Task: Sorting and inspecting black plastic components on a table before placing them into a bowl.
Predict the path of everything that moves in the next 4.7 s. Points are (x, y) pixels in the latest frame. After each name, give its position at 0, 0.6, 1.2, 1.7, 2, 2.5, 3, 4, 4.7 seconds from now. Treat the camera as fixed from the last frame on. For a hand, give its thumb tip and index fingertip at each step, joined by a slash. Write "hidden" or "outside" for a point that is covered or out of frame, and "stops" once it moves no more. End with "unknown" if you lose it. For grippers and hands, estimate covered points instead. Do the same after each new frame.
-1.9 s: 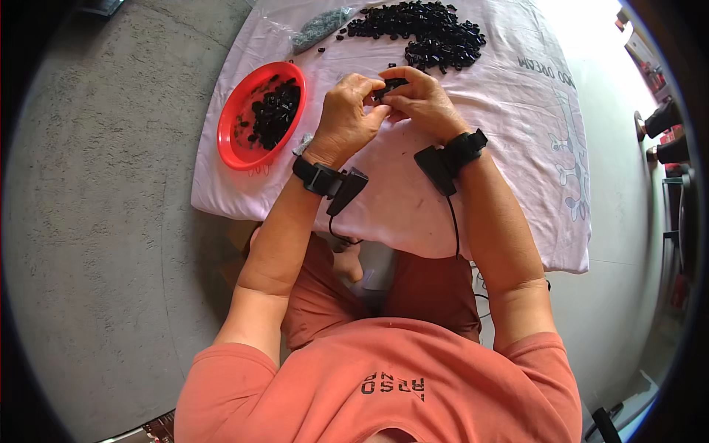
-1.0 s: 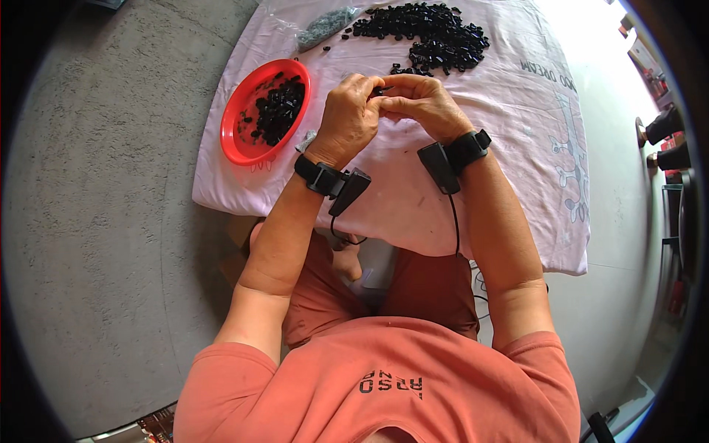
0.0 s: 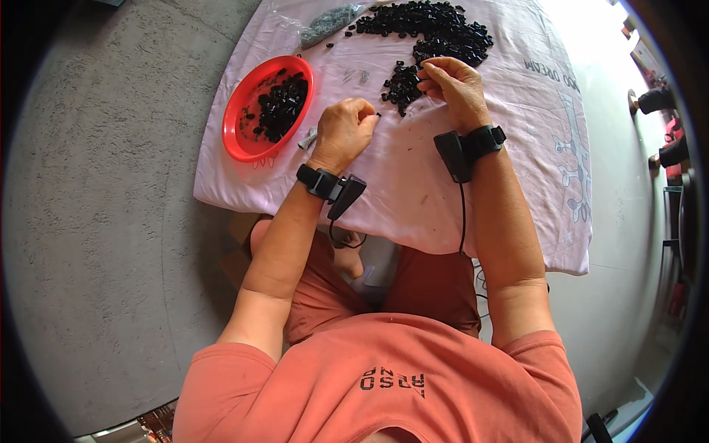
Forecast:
small black plastic clip: (378, 114) (401, 84) (406, 74) (406, 75) (406, 75) (404, 76) (404, 76) (403, 77) (396, 79)
left hand: (372, 116)/(369, 115) (395, 87)/(396, 81) (390, 107)/(390, 105) (354, 84)/(358, 79) (354, 87)/(358, 82) (363, 91)/(360, 90) (356, 86)/(356, 85) (359, 82)/(365, 79) (388, 76)/(392, 74)
right hand: (427, 65)/(423, 64) (407, 80)/(401, 79) (412, 76)/(406, 71) (410, 78)/(404, 75) stops

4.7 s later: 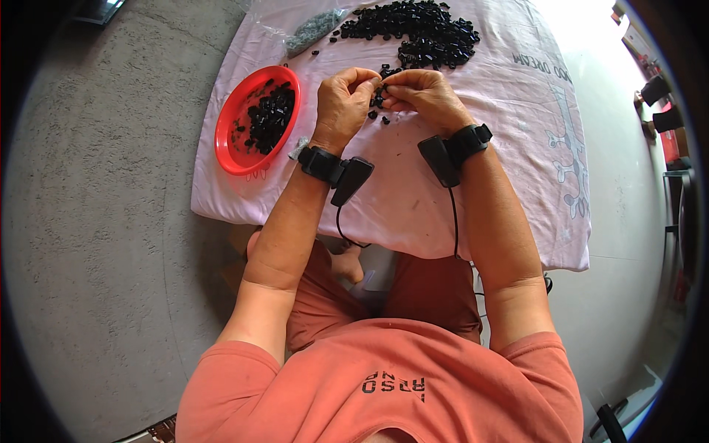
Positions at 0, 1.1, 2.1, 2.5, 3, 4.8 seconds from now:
small black plastic clip: (382, 84) (385, 82) (380, 89) (382, 88) (380, 92) (334, 95)
left hand: (374, 81)/(379, 79) (375, 78)/(378, 78) (374, 79)/(375, 74) (378, 82)/(380, 79) (377, 86)/(377, 83) (335, 101)/(332, 90)

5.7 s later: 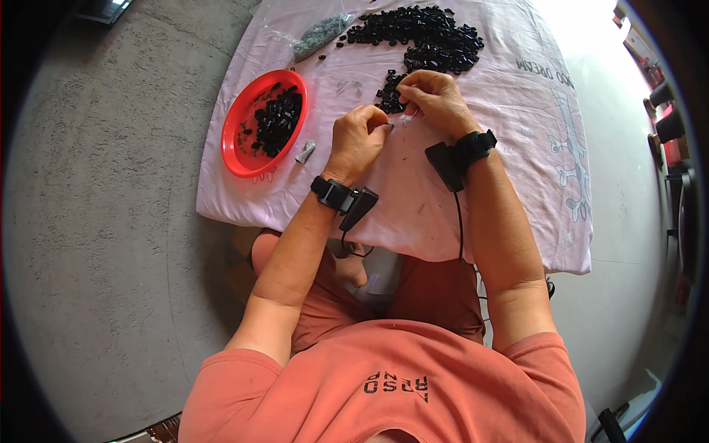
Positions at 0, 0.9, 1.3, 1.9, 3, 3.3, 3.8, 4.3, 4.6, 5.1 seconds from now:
small black plastic clip: (390, 126) (398, 83) (394, 88) (398, 86) (392, 89) (392, 90) (399, 80) (413, 72) stops
left hand: (385, 125)/(386, 120) (374, 107)/(378, 101) (374, 105)/(374, 101) (375, 102)/(374, 101) (385, 86)/(389, 83) (386, 86)/(390, 82) (366, 106)/(370, 103) (380, 110)/(382, 103) (380, 110)/(382, 101) (386, 107)/(386, 100)
right hand: (400, 88)/(398, 90) (403, 85)/(396, 80) (400, 90)/(393, 87) (403, 87)/(395, 84) (397, 91)/(390, 91) (396, 91)/(392, 93) (405, 81)/(399, 82) (424, 67)/(418, 64) stops

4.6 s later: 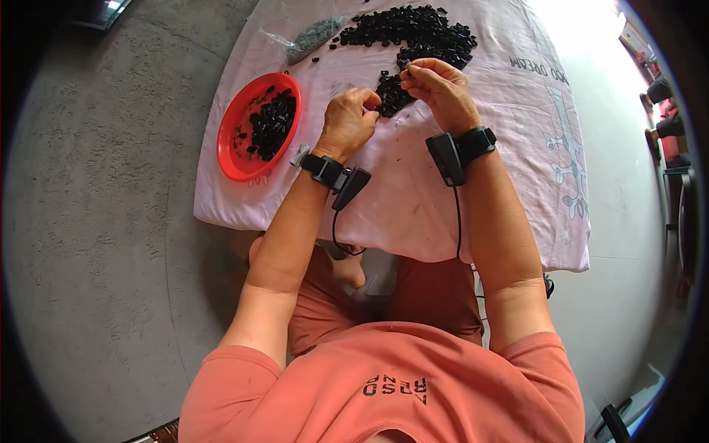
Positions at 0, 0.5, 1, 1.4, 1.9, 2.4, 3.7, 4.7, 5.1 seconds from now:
small black plastic clip: (404, 73) (408, 70) (413, 66) (417, 64) (411, 63) (391, 78) stops
left hand: (374, 112)/(376, 103) (380, 109)/(379, 102) (380, 112)/(379, 109) (382, 84)/(384, 80) (390, 78)/(392, 74) (384, 76)/(387, 74) (382, 75)/(386, 72) (390, 91)/(388, 75) (386, 90)/(387, 74)
right hand: (415, 67)/(410, 65) (419, 64)/(413, 63) (425, 62)/(417, 61) (428, 60)/(420, 58) (421, 63)/(414, 61) (402, 76)/(395, 74) (395, 80)/(387, 75) stops

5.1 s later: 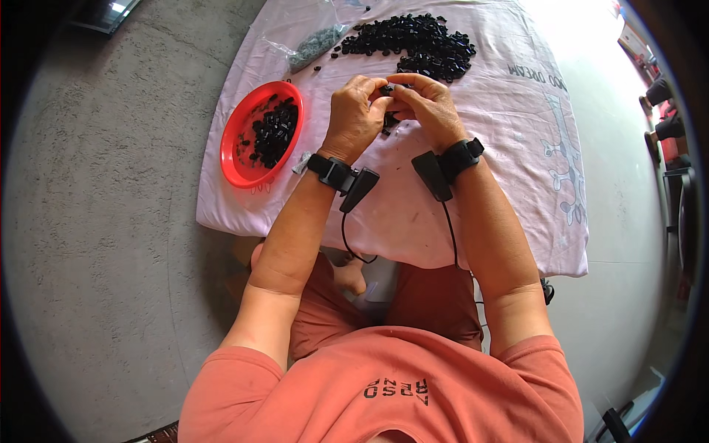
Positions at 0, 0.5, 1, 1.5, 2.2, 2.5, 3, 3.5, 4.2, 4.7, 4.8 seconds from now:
left hand: (386, 99)/(387, 84) (383, 94)/(387, 81) (291, 108)/(288, 99) (362, 120)/(363, 114) (384, 91)/(390, 84) (383, 97)/(385, 90) (379, 92)/(383, 93) (346, 100)/(349, 96) (350, 111)/(355, 106) (362, 119)/(365, 117) (365, 125)/(365, 122)
right hand: (395, 87)/(387, 80) (389, 93)/(381, 84) (424, 69)/(416, 65) (421, 72)/(415, 69) (425, 72)/(417, 68) (420, 73)/(414, 69) (392, 91)/(387, 85) (397, 90)/(390, 86) (408, 94)/(397, 84) (404, 83)/(400, 80) (402, 84)/(398, 80)

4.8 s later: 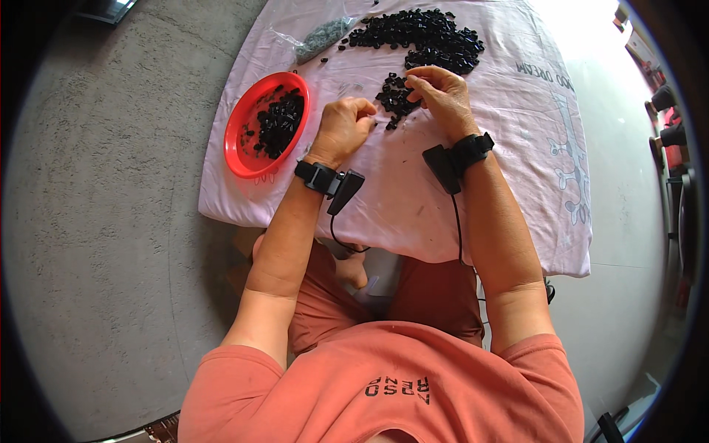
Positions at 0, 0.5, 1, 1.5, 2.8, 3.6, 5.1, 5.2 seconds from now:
small black plastic clip: (374, 123) (380, 100) (384, 95) (385, 89) (389, 92) (410, 76) (391, 90) (391, 90)
left hand: (371, 118)/(372, 114) (378, 101)/(380, 103) (373, 91)/(375, 87) (379, 83)/(379, 82) (384, 86)/(386, 84) (374, 99)/(378, 95) (389, 79)/(392, 76) (389, 81)/(392, 78)
right hand: (410, 78)/(406, 74) (389, 100)/(385, 97) (391, 96)/(388, 89) (391, 97)/(386, 81) (393, 92)/(389, 89) (419, 73)/(413, 70) (395, 91)/(390, 91) (395, 91)/(390, 90)

